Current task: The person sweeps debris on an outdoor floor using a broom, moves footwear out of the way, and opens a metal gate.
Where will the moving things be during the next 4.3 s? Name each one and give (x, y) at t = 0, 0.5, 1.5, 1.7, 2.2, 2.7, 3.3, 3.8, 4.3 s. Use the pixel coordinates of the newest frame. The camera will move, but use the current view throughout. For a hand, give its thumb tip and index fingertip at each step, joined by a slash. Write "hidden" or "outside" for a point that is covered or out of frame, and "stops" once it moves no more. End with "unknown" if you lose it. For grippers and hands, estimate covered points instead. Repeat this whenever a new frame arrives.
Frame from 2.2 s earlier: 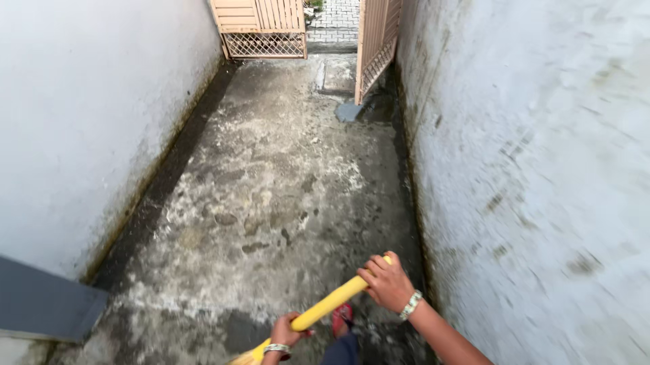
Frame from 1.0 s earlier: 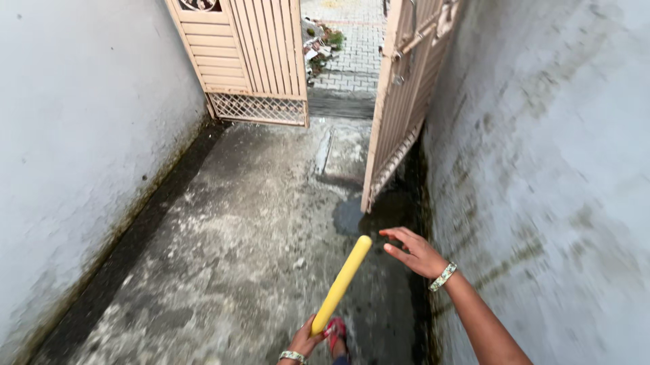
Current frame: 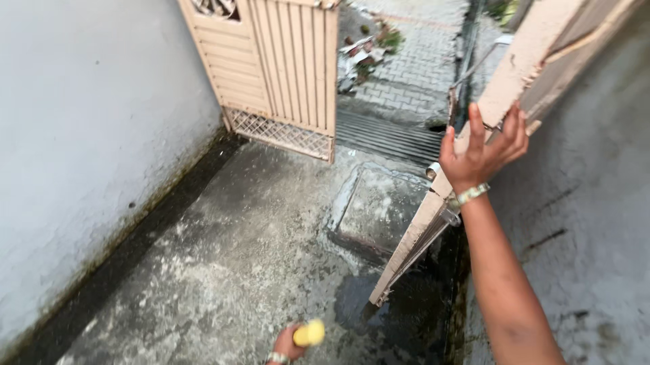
yellow-handled grass broom: (304, 336) (328, 282) (286, 186) (288, 167) (290, 139) (282, 145) (277, 130) (237, 195) (253, 140)
beige metal gate leaf with sliding bolt: (498, 122) (456, 109) (379, 32) (376, 26) (378, 12) (435, 149) stops
left hand: (320, 336)/(313, 324) (331, 279)/(331, 269) (292, 189)/(293, 180) (290, 168)/(292, 164) (294, 139)/(293, 136) (302, 145)/(305, 142) (277, 174)/(272, 172) (272, 214)/(265, 219) (254, 234)/(250, 241)
right hand: (450, 127)/(474, 103) (392, 92)/(395, 88) outside/(344, 5) outside outside (316, 87)/(316, 72) (287, 147)/(294, 150) (283, 184)/(281, 182) (273, 157)/(274, 157)

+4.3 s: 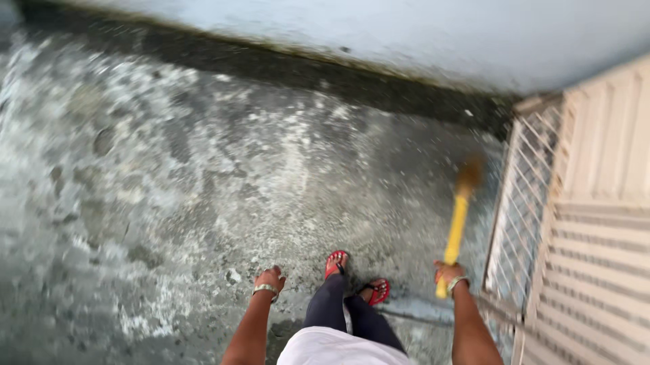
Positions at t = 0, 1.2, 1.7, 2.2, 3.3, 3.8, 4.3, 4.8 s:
yellow-handled grass broom: (459, 215) (216, 166) (359, 303) (225, 211) (90, 274) outside outside outside
left hand: (289, 276)/(282, 269) (336, 236)/(336, 242) (376, 224)/(384, 228) (338, 209)/(345, 214) (260, 320)/(264, 325) (206, 340)/(212, 344) outside outside
right hand: (429, 260)/(432, 258) (253, 195)/(257, 192) (363, 209)/(350, 214) (260, 162)/(255, 168) (166, 266)/(149, 264) (159, 331)/(164, 325) (29, 345)/(25, 345) (2, 340)/(4, 348)

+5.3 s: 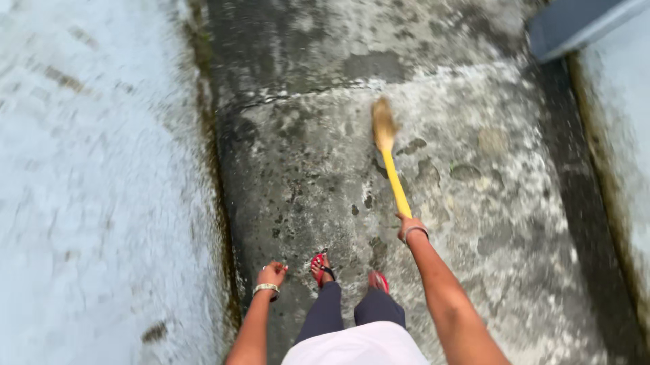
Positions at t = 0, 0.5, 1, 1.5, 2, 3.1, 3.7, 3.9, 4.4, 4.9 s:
yellow-handled grass broom: (390, 164) (286, 208) (393, 74) (430, 124) (485, 188) (425, 112) (440, 44) (472, 118) (494, 168) (509, 92)
left hand: (293, 263)/(287, 262) (298, 238)/(290, 238) (321, 166)/(311, 164) (372, 143)/(364, 142) (383, 121)/(378, 123) (373, 117)/(370, 121) (395, 85)/(398, 90) (408, 91)/(411, 94) (423, 79)/(417, 84) (474, 132)/(467, 139)
right hand: (400, 231)/(394, 213) (334, 218)/(326, 214) (402, 123)/(397, 120) (454, 166)/(456, 168) (400, 219)/(417, 231) (356, 109)/(361, 113) (380, 95)/(389, 103) (401, 146)/(416, 158) (457, 148)/(451, 147) (459, 137)/(459, 148)

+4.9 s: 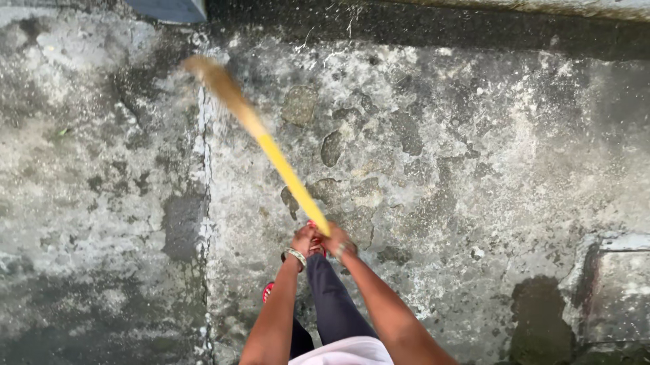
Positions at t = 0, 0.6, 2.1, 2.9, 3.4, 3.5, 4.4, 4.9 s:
yellow-handled grass broom: (268, 145) (475, 168) (69, 195) outside outside outside (6, 166) (14, 161)
left hand: (316, 222)/(321, 224) (296, 233)/(295, 234) (144, 246)/(149, 242) (44, 189)/(60, 185) (48, 187)/(63, 178) (61, 199)/(78, 190) (7, 103)/(49, 115) (30, 87)/(57, 87)
right hand: (316, 234)/(326, 227) (451, 177)/(445, 178) (155, 257)/(155, 250) (30, 171)/(40, 163) outside (19, 153)/(22, 153) (51, 112)/(48, 118) (20, 50)/(17, 52)

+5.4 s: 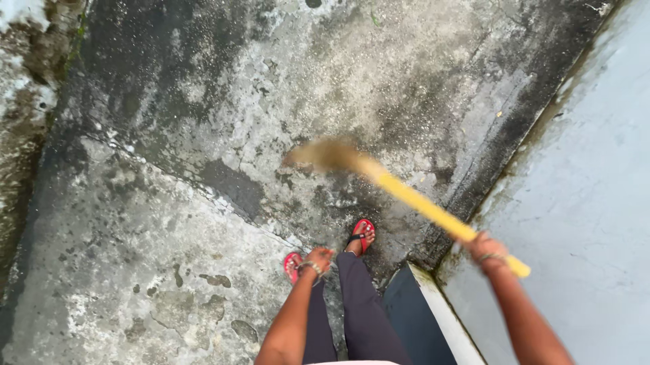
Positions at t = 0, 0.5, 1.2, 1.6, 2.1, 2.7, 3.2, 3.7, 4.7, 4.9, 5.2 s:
yellow-handled grass broom: (394, 186) (368, 90) outside (212, 39) outside outside outside outside outside outside outside
left hand: (341, 243)/(337, 245) (344, 201)/(345, 203) (295, 111)/(300, 116) (267, 67)/(276, 73) (239, 37)/(252, 47) outside outside outside outside outside outside
right hand: (467, 233)/(480, 231) (387, 180)/(387, 171) (404, 81)/(405, 59) (288, 98)/(278, 92) (374, 1)/(382, 9) outside outside outside outside outside outside

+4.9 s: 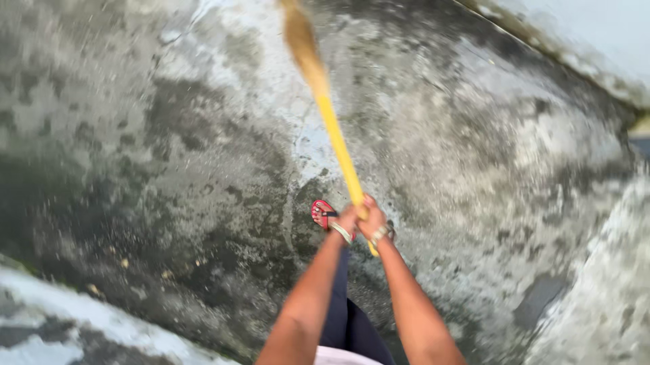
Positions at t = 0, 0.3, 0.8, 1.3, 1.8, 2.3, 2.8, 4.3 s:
yellow-handled grass broom: (329, 118) (447, 213) (366, 217) (223, 91) (289, 187) (202, 95) (352, 183) (357, 40)
left hand: (366, 202)/(369, 203) (416, 285)/(412, 280) (336, 276)/(327, 269) (231, 174)/(239, 175) (240, 233)/(238, 232) (199, 180)/(202, 177) (313, 204)/(309, 205) (294, 116)/(302, 121)
right hand: (356, 218)/(360, 197) (399, 283)/(403, 267) (318, 258)/(324, 258) (221, 179)/(234, 174) (219, 224)/(234, 220) (192, 187)/(202, 180) (296, 191)/(310, 192) (331, 101)/(341, 106)

